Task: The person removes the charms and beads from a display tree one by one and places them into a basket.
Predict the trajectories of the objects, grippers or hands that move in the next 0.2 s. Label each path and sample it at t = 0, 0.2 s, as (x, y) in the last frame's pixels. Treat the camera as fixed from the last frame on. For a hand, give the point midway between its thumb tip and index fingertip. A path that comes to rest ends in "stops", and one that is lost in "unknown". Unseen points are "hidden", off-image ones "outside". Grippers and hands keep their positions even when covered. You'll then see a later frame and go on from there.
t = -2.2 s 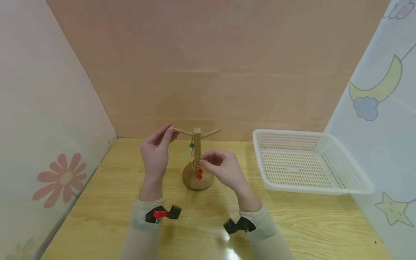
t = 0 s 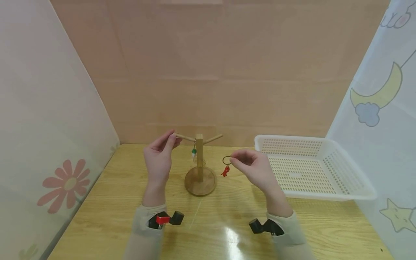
red charm on a ring: (226, 170) (240, 168)
right hand: (234, 161) (247, 159)

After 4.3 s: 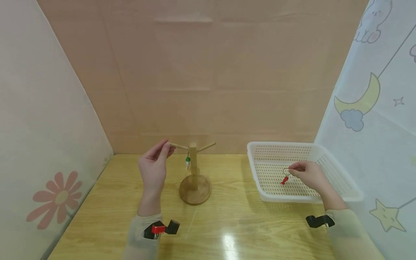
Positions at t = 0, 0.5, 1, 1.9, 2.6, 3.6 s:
right hand: (294, 172) (298, 169) (298, 167) (292, 166) (293, 167) (263, 163)

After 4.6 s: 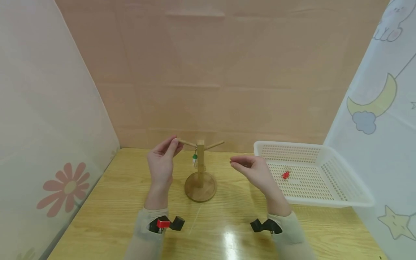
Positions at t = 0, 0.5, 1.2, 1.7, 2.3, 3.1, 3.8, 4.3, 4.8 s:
left hand: (179, 138) (180, 139) (182, 139) (182, 139) (182, 139) (198, 179) (187, 163) stops
right hand: (235, 164) (223, 160) (215, 164) (213, 165) (213, 167) (215, 167) (212, 166) (210, 168) (208, 168)

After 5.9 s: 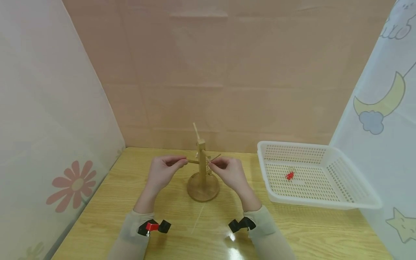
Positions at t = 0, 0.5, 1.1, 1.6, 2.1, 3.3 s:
pale pink charm on a ring: (210, 170) (213, 168) (215, 166) (218, 164) (220, 163) (226, 158)
right hand: (212, 166) (215, 164) (218, 160) (222, 158) (224, 157) (231, 153)

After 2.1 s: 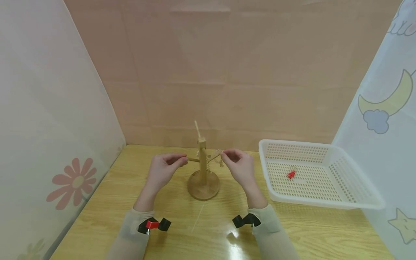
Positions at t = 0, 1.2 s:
right hand: (225, 155) (232, 152)

